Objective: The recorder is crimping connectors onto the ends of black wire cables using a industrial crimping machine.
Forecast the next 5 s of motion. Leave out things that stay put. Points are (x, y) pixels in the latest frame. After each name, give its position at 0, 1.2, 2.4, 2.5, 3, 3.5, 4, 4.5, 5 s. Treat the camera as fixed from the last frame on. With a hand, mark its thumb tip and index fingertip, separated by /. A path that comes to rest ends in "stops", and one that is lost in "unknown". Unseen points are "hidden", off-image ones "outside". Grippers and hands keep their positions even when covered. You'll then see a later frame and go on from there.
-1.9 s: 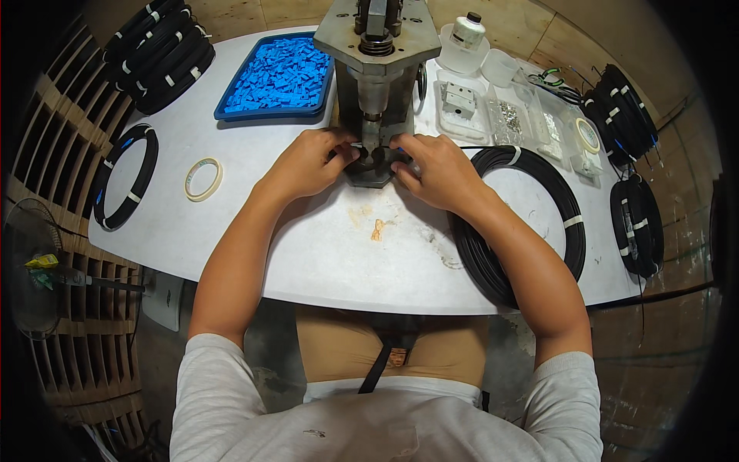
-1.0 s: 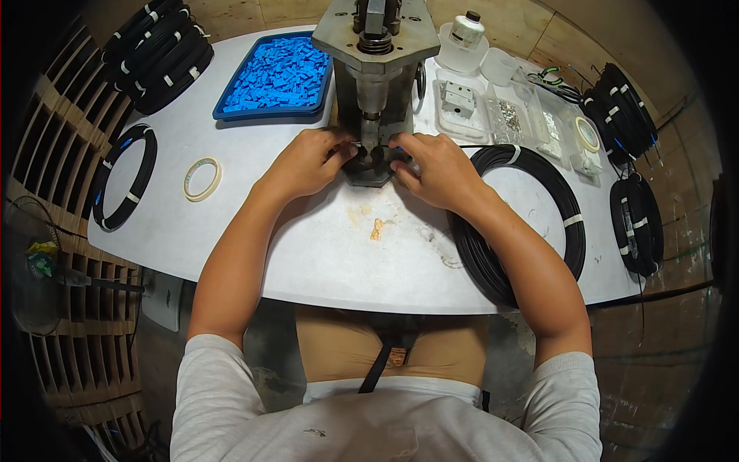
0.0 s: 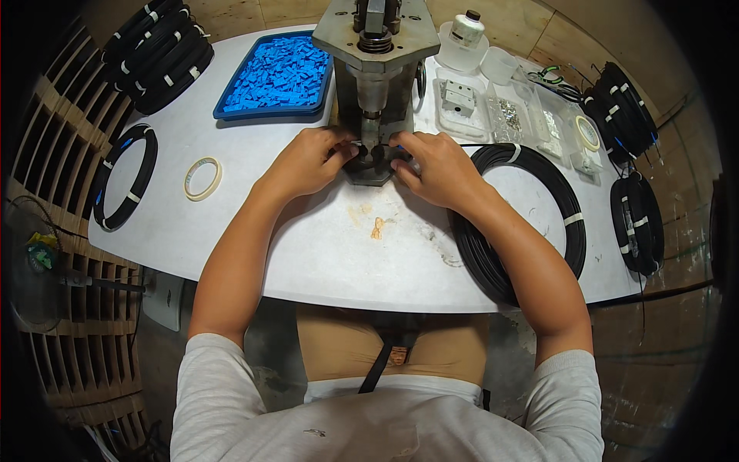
right hand: (398, 164)/(397, 147) (398, 166)/(397, 147) (416, 163)/(400, 143) (415, 163)/(399, 143) (415, 164)/(399, 142) (413, 160)/(400, 142) (403, 158)/(399, 141) (397, 163)/(396, 145) (395, 161)/(396, 140)

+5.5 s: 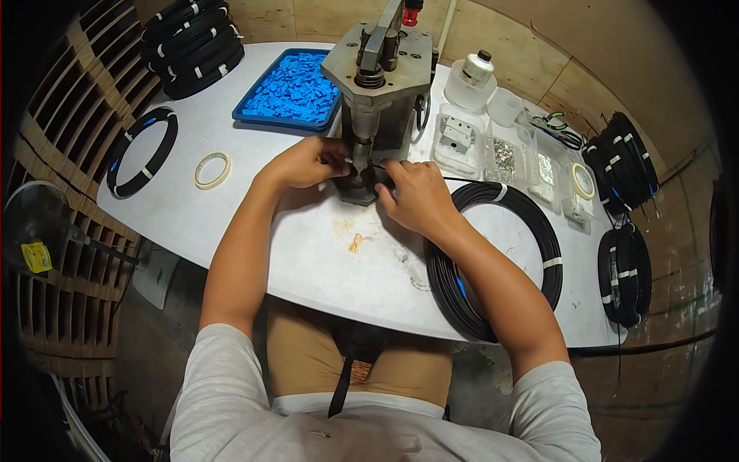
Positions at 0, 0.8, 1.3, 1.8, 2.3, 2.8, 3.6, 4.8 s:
right hand: (381, 188)/(385, 168) (383, 191)/(386, 169) (384, 187)/(385, 169) (385, 183)/(386, 167) (383, 179)/(389, 171) (390, 183)/(393, 171) (387, 180)/(387, 167) (392, 176)/(398, 170)

